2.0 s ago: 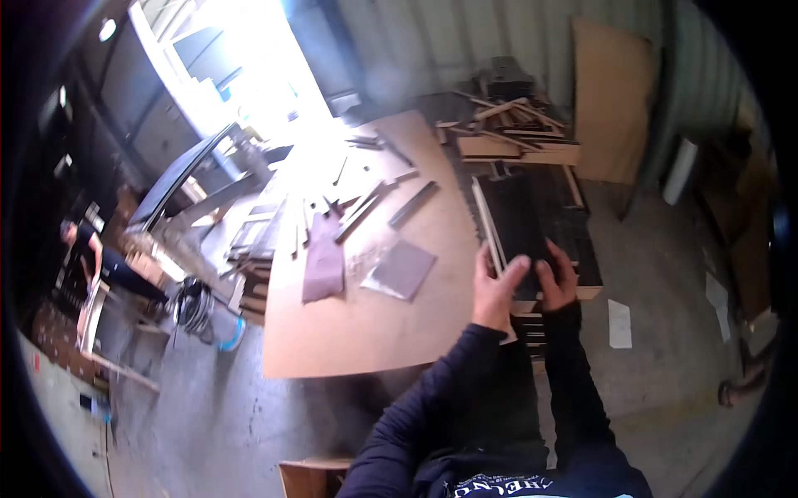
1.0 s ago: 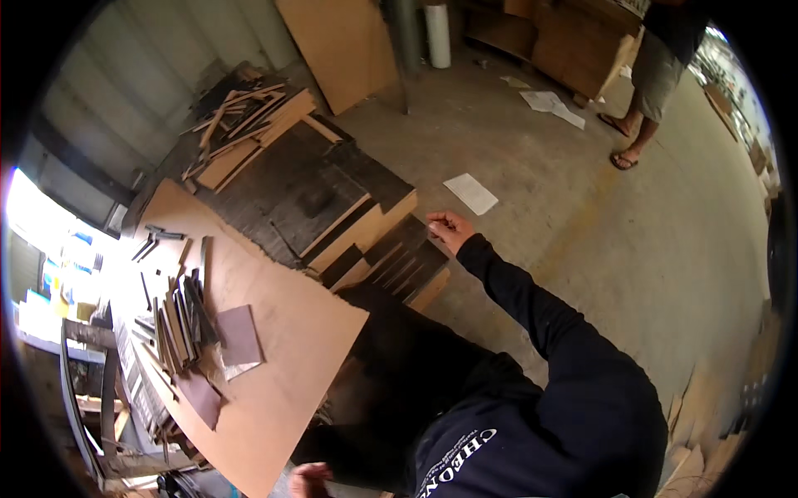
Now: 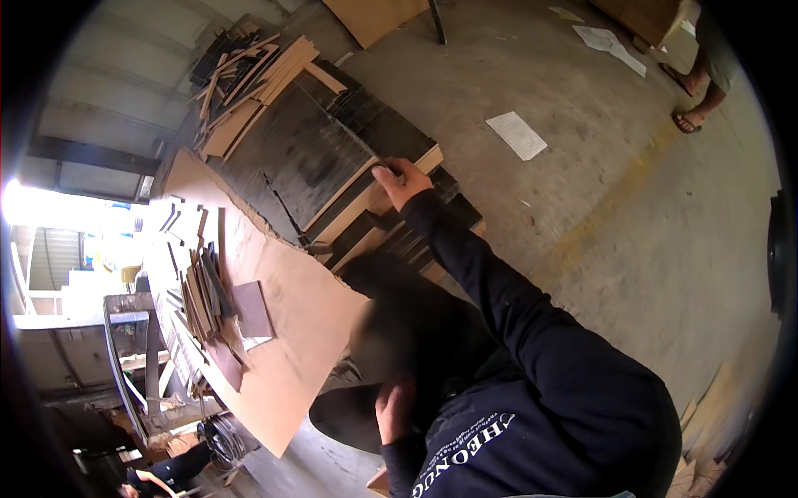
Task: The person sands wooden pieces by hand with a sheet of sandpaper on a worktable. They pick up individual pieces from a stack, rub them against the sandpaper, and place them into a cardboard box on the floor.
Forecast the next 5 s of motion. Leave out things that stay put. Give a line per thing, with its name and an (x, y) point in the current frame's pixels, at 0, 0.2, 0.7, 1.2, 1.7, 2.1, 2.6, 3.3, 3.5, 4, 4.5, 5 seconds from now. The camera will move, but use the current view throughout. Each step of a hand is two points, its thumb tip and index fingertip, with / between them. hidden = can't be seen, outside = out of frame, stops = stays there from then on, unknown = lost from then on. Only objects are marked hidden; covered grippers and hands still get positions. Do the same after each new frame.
thin bundle of dark wooden strips: (343, 202) (342, 201) (345, 203) (346, 208) (355, 214) (391, 253) (199, 293) hidden hidden hidden hidden hidden
left hand: (399, 388)/(402, 376) (405, 330)/(407, 314) (374, 205)/(394, 193) (352, 196)/(378, 180) (359, 205)/(381, 190) (407, 268)/(418, 268) (189, 295)/(175, 299) (405, 415)/(402, 401) (402, 409)/(399, 395) (404, 409)/(402, 396) (424, 363)/(421, 344) (414, 221)/(406, 209)
right hand: (377, 170)/(388, 162) (378, 171)/(390, 166) (402, 168)/(395, 160) (398, 193)/(394, 170) (411, 210)/(404, 183) (554, 192)/(538, 186) (427, 164)/(418, 155) (380, 182)/(374, 139) unknown

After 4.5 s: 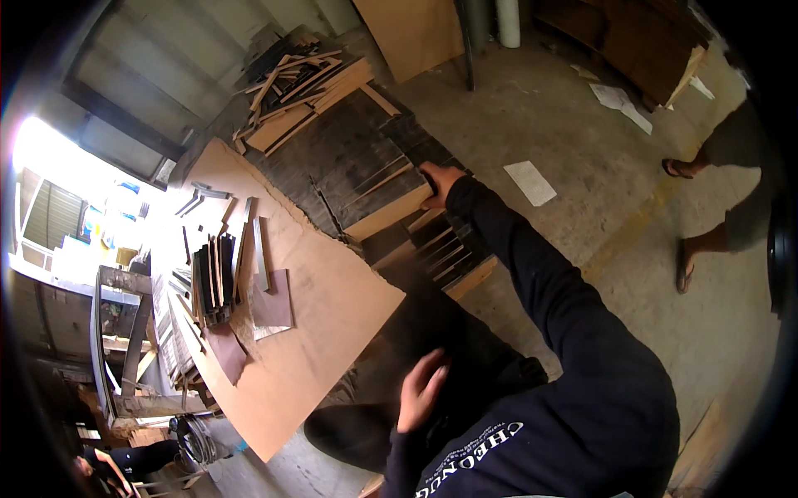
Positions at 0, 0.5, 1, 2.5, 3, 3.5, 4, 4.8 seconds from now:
bundle of dark wooden strips: (385, 205) (388, 205) (390, 216) (262, 248) (256, 240) stops
worn gray-purple sandpaper sheet: (271, 303) (271, 303) (271, 303) (271, 303) (268, 313) (267, 308) (268, 313) (290, 319)
single wooden strip: hidden hidden hidden hidden (228, 307) (351, 427) (352, 414) (343, 404)
left hand: (444, 371)/(441, 354) (445, 239)/(436, 230) (396, 214)/(422, 202) (263, 272)/(261, 271) (241, 330)/(241, 332) (366, 447)/(365, 434) (369, 429)/(354, 413) (350, 419)/(350, 403)
right hand: (424, 205)/(421, 169) (429, 208)/(426, 170) (432, 224)/(431, 188) (317, 317)/(296, 287) (295, 321)/(279, 283) (294, 309)/(283, 267) (279, 318)/(262, 275) (311, 316)/(292, 279)

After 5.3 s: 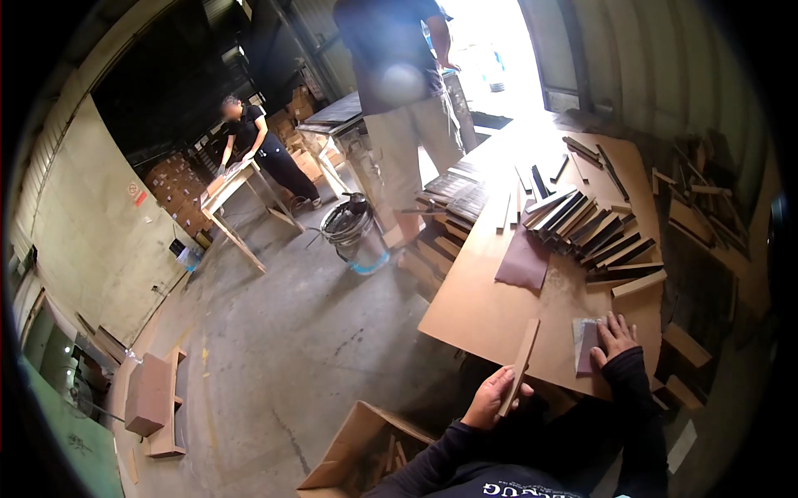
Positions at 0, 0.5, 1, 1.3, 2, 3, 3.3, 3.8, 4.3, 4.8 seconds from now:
worn gray-purple sandpaper sheet: (592, 346) (615, 347) (612, 348) (611, 346) (612, 343) (551, 312) stops
single wooden strip: (519, 367) (536, 354) (530, 361) (528, 361) (544, 337) (531, 319) (539, 327) (547, 295) (538, 334) (512, 321)
left hand: (510, 373)/(525, 370) (527, 355)/(541, 356) (525, 363)/(536, 368) (524, 361)/(538, 365) (536, 335)/(552, 338) (531, 324)/(527, 321) (538, 332)/(538, 309) (547, 306)/(544, 284) (540, 341)/(537, 319) (508, 315)/(514, 304)
right hand: (594, 354)/(603, 323) (621, 358)/(622, 331) (621, 348)/(622, 318) (621, 347)/(622, 318) (617, 339)/(626, 309) (553, 328)/(559, 301) (558, 323)/(561, 298) (562, 321)/(569, 292) stops

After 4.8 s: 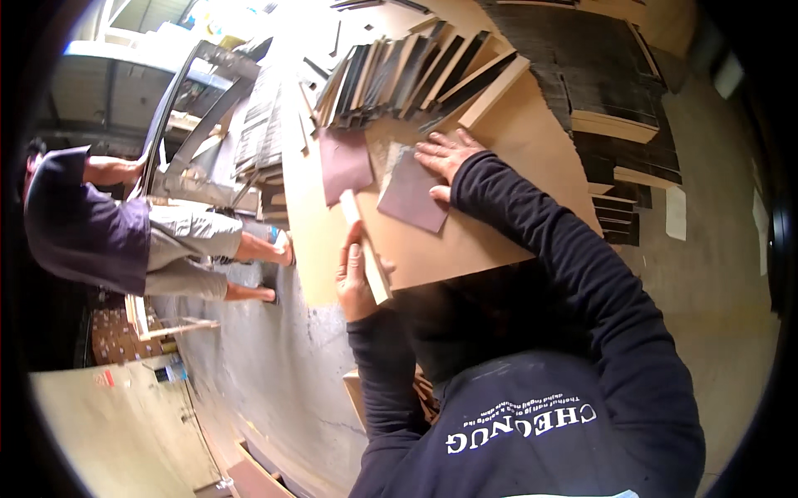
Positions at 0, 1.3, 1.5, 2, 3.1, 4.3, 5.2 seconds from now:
worn gray-purple sandpaper sheet: (414, 189) (408, 190) (409, 192) (413, 193) (415, 193) (425, 171) (412, 192)
single wooden strip: (365, 247) (372, 209) (382, 196) (380, 174) (405, 218) (404, 415) hidden
left hand: (354, 248)/(356, 226) (385, 215)/(368, 210) (400, 215)/(371, 200) (388, 175)/(372, 161) (407, 214)/(388, 197) (384, 413)/(360, 412) (350, 131)/(348, 130)
right hand: (437, 191)/(422, 153) (430, 195)/(415, 157) (430, 195)/(416, 157) (431, 194)/(418, 154) (429, 189)/(416, 153) (441, 162)/(422, 133) (428, 196)/(411, 160)

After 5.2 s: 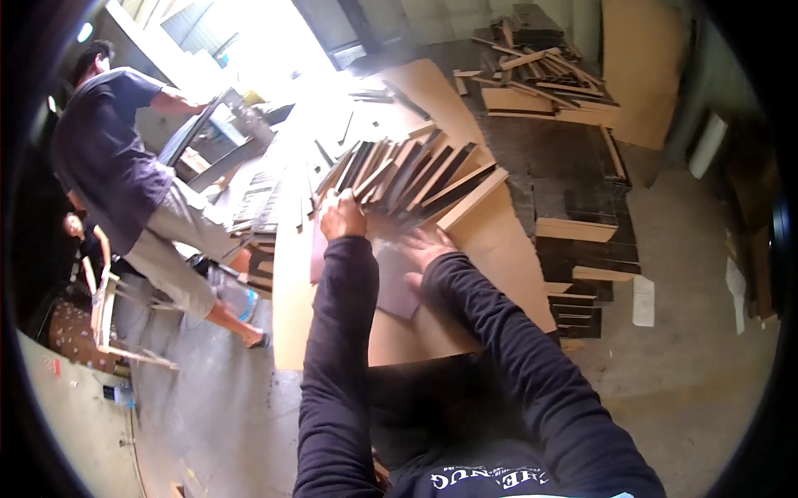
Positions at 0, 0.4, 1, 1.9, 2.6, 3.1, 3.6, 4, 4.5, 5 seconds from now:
single wooden strip: (334, 174) (364, 286) (374, 271) (376, 247) (373, 249) (371, 248) (387, 289) (384, 289) (381, 320) (375, 303)
left hand: (352, 206)/(350, 204) (370, 313)/(357, 297) (376, 296)/(361, 271) (386, 270)/(368, 253) (382, 267)/(366, 253) (384, 268)/(366, 253) (387, 314)/(373, 291) (378, 323)/(369, 295) (372, 334)/(362, 332) (381, 321)/(366, 301)

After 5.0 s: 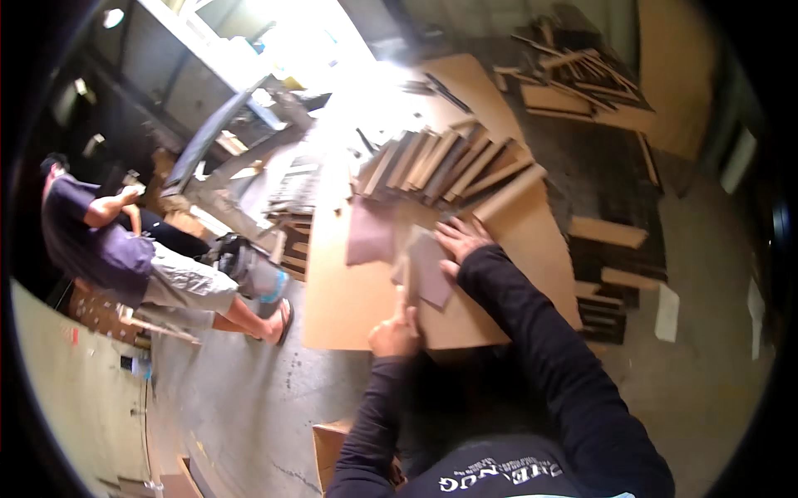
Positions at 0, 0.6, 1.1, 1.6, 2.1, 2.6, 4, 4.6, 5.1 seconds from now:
single wooden strip: (408, 289) (406, 244) (402, 243) (403, 281) (383, 343) hidden hidden hidden hidden
single wooden strip: hidden hidden hidden hidden hidden hidden (381, 295) (410, 281) (403, 271)
left hand: (412, 307)/(399, 287) (412, 263)/(399, 250) (408, 261)/(394, 247) (409, 299)/(397, 285) (381, 364)/(365, 343) (356, 411)/(337, 401) (376, 309)/(387, 300) (411, 296)/(402, 279) (409, 287)/(399, 266)

